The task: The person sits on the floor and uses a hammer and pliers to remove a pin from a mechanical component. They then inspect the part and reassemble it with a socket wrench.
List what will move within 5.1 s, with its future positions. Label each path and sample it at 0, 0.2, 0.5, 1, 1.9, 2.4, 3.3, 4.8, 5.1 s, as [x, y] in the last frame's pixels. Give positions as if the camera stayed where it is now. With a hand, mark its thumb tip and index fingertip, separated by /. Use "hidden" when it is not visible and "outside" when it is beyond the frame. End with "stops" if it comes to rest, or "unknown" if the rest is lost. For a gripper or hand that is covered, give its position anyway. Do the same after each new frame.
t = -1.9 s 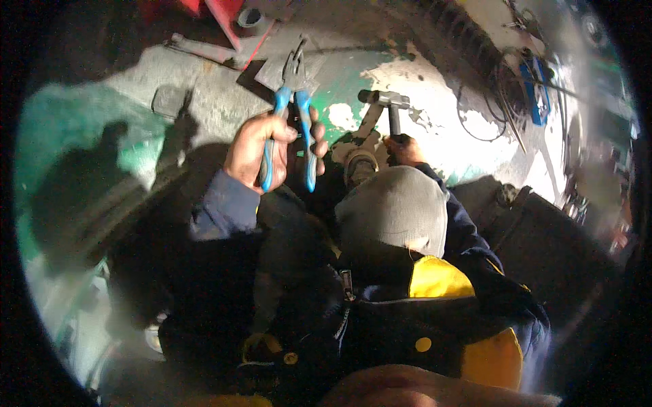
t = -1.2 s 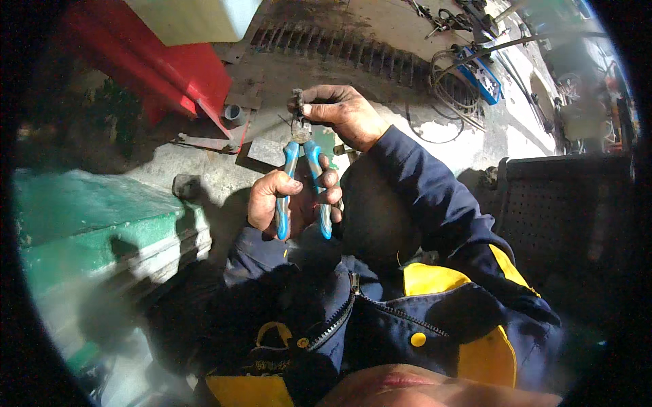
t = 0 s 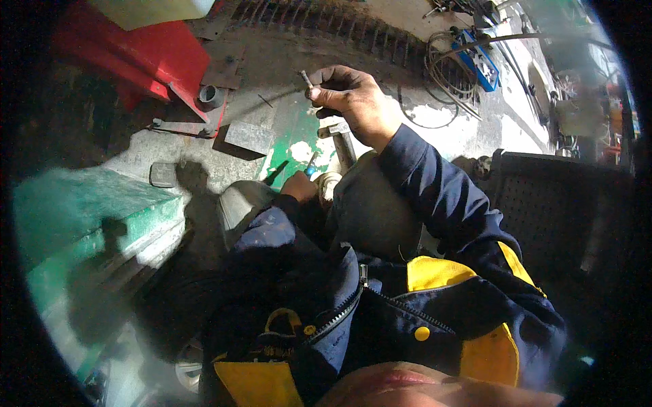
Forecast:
blue-handled pliers: [310, 169] [310, 168] [308, 165] [298, 152] [309, 161] stops
small metal pin: [307, 81] [313, 76] [314, 69] [309, 74] [317, 73] [317, 69] [308, 70] [246, 123] [245, 123]
left hand: [316, 182]/[301, 183] [320, 179]/[300, 180] [317, 176]/[297, 172] [314, 164]/[297, 157] [303, 84]/[300, 62] [301, 78]/[299, 71] [282, 73]/[288, 74] [242, 130]/[239, 126] [242, 131]/[239, 127]
right hand: [312, 94]/[312, 87] [318, 86]/[317, 83] [321, 78]/[316, 77] [317, 82]/[315, 81] [328, 75]/[326, 71] [332, 72]/[327, 61] [329, 66]/[323, 58] [354, 163]/[347, 149] [308, 175]/[307, 166]

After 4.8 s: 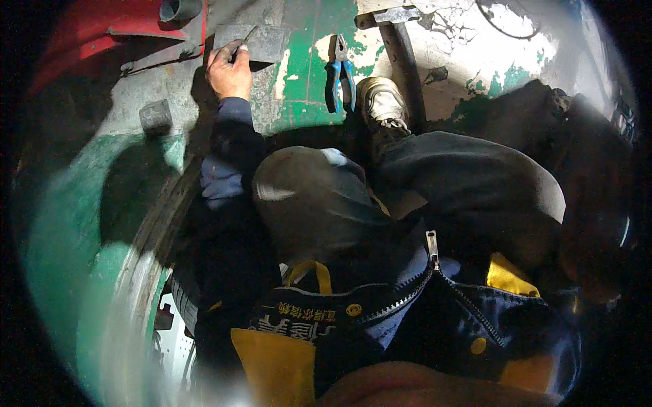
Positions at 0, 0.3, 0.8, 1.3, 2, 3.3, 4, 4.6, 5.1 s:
blue-handled pliers: [341, 71] [341, 71] [341, 71] [341, 71] [341, 71] [341, 71] [336, 62] [306, 76] [306, 89]
small metal pin: [248, 38] [246, 39] [249, 40] [253, 40] [247, 39] [247, 39] [225, 58] [226, 51] [248, 54]
left hand: [243, 47]/[239, 43] [243, 49]/[238, 45] [248, 51]/[240, 46] [253, 51]/[245, 50] [244, 50]/[238, 48] [243, 51]/[237, 45] [224, 70]/[217, 62] [227, 58]/[230, 48] [245, 57]/[254, 50]
right hand: [462, 147]/[439, 105] [358, 116]/[350, 97] [331, 108]/[329, 95] [328, 105]/[327, 93] [328, 103]/[328, 92] [341, 100]/[340, 88] [342, 76]/[351, 56] [304, 88]/[296, 76] [304, 106]/[290, 89]

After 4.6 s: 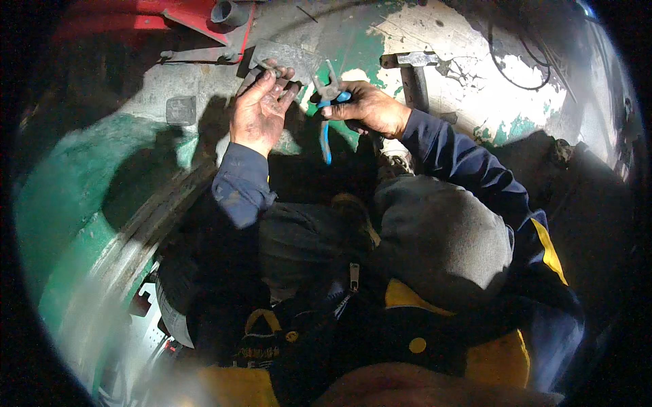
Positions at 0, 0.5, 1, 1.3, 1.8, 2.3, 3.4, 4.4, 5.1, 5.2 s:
hammer with dark handle: [414, 84] [414, 84] [414, 84] [414, 84] [414, 84] [414, 84] [414, 84] [409, 88] [316, 99] [311, 100]
blue-handled pliers: [331, 104] [329, 115] [328, 115] [323, 108] [300, 101] [278, 111] [276, 110] [280, 109] stops
small metal pin: [267, 67] [285, 74] [295, 70] [314, 63] [294, 70] [291, 72] hidden [294, 73] hidden hidden
left hand: [267, 74]/[271, 66] [282, 77]/[290, 72] [290, 81]/[303, 77] [331, 137]/[323, 116] [327, 139]/[280, 116] [276, 143]/[260, 119] [273, 146]/[259, 119] [273, 144]/[260, 120] [271, 139]/[262, 118] [271, 138]/[263, 117]
right hand: [326, 114]/[322, 102] [322, 129]/[315, 112] [318, 126]/[320, 125] [315, 109]/[311, 113] [291, 106]/[296, 117] [343, 117]/[343, 108] [335, 81]/[301, 67] [418, 115]/[433, 98] [346, 107]/[358, 91] [340, 104]/[353, 89]

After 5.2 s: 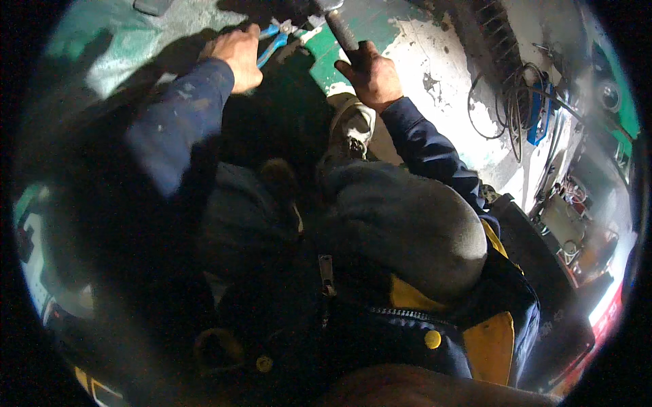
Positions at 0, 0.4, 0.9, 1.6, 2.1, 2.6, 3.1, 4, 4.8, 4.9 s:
hammer with dark handle: [344, 39] [360, 36] [343, 35] [345, 31] [346, 41] [399, 67] [397, 115] [396, 115] [371, 39] [359, 32]
blue-handled pliers: [272, 39] [269, 40] [275, 39] [277, 41] [280, 43] [279, 42] [301, 38] [297, 35] [282, 44] [281, 45]
small metal pin: hidden hidden hidden hidden hidden [321, 8] outside outside hidden hidden
left hand: [245, 65]/[248, 39] [243, 67]/[247, 31] [246, 64]/[250, 30] [249, 70]/[254, 35] [253, 76]/[257, 37] [260, 80]/[257, 52] [269, 102]/[293, 65] [264, 109]/[298, 57] [261, 75]/[253, 42] [264, 77]/[253, 44]
right hand: [340, 65]/[360, 59] [346, 61]/[368, 45] [343, 63]/[358, 53] [347, 58]/[362, 47] [353, 67]/[366, 58] [382, 96]/[394, 94] [375, 143]/[375, 136] [374, 137]/[373, 136] [365, 73]/[378, 64] [358, 66]/[370, 57]

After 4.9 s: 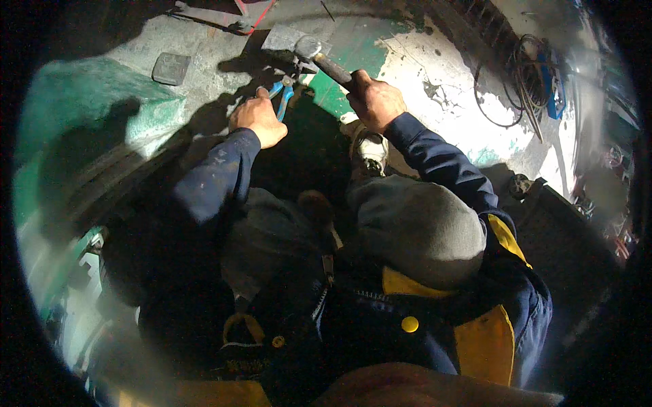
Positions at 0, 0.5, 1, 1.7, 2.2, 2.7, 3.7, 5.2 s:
hammer with dark handle: [334, 70] [326, 71] [384, 81] hidden hidden hidden [381, 106] [291, 86]
blue-handled pliers: [281, 95] [286, 93] [282, 100] [306, 78] [300, 108] [329, 111] [266, 100] [268, 109]
small metal pin: hidden hidden [305, 58] [350, 0] [358, 10] [394, 2] [280, 66] hidden
left hand: [273, 126]/[258, 98] [276, 124]/[262, 97] [276, 135]/[271, 110] [277, 172]/[308, 110] [272, 206]/[310, 132] [298, 225]/[328, 154] [258, 131]/[243, 108] [261, 139]/[247, 111]
right hand: [350, 96]/[359, 85] [351, 87]/[357, 81] [384, 113]/[395, 108] [402, 177]/[405, 172] [415, 157]/[417, 150] [445, 95]/[446, 84] [377, 140]/[377, 125] [311, 99]/[322, 85]

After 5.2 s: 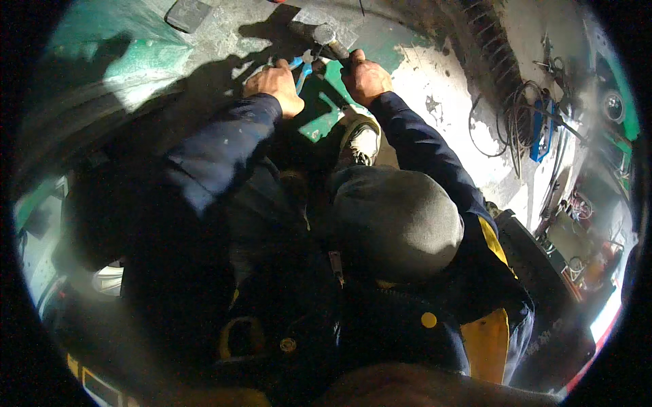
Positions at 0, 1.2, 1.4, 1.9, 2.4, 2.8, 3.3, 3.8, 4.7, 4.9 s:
hammer with dark handle: [338, 51] [410, 135] hidden hidden hidden hidden hidden [418, 129] stops
blue-handled pliers: [302, 67] [309, 66] [330, 86] [339, 80] [346, 82] [351, 99] [340, 106] [331, 103] [328, 94] [328, 94]
small metal pin: hidden [358, 16] [386, 26] [399, 12] [408, 17] [418, 20] [416, 33] hidden hidden hidden
rectangular metal block: [318, 22] [318, 22] [318, 22] [318, 22] [318, 22] [318, 22] [318, 22] [318, 22] [325, 41] [307, 37]
left hand: [287, 96]/[276, 64] [293, 117]/[285, 66] [318, 141]/[321, 91] [321, 147]/[318, 87] [328, 153]/[340, 88] [324, 151]/[347, 80] [313, 149]/[334, 91] [308, 113]/[326, 86] [314, 56]/[316, 28] [305, 61]/[295, 35]
right hand: [343, 72]/[357, 62] [398, 149]/[405, 140] [415, 95]/[416, 83] [420, 35]/[391, 22] [433, 38]/[403, 24] [429, 38]/[404, 28] [421, 51]/[410, 38] [383, 86]/[376, 78] [402, 120]/[395, 116] [412, 115]/[406, 110]

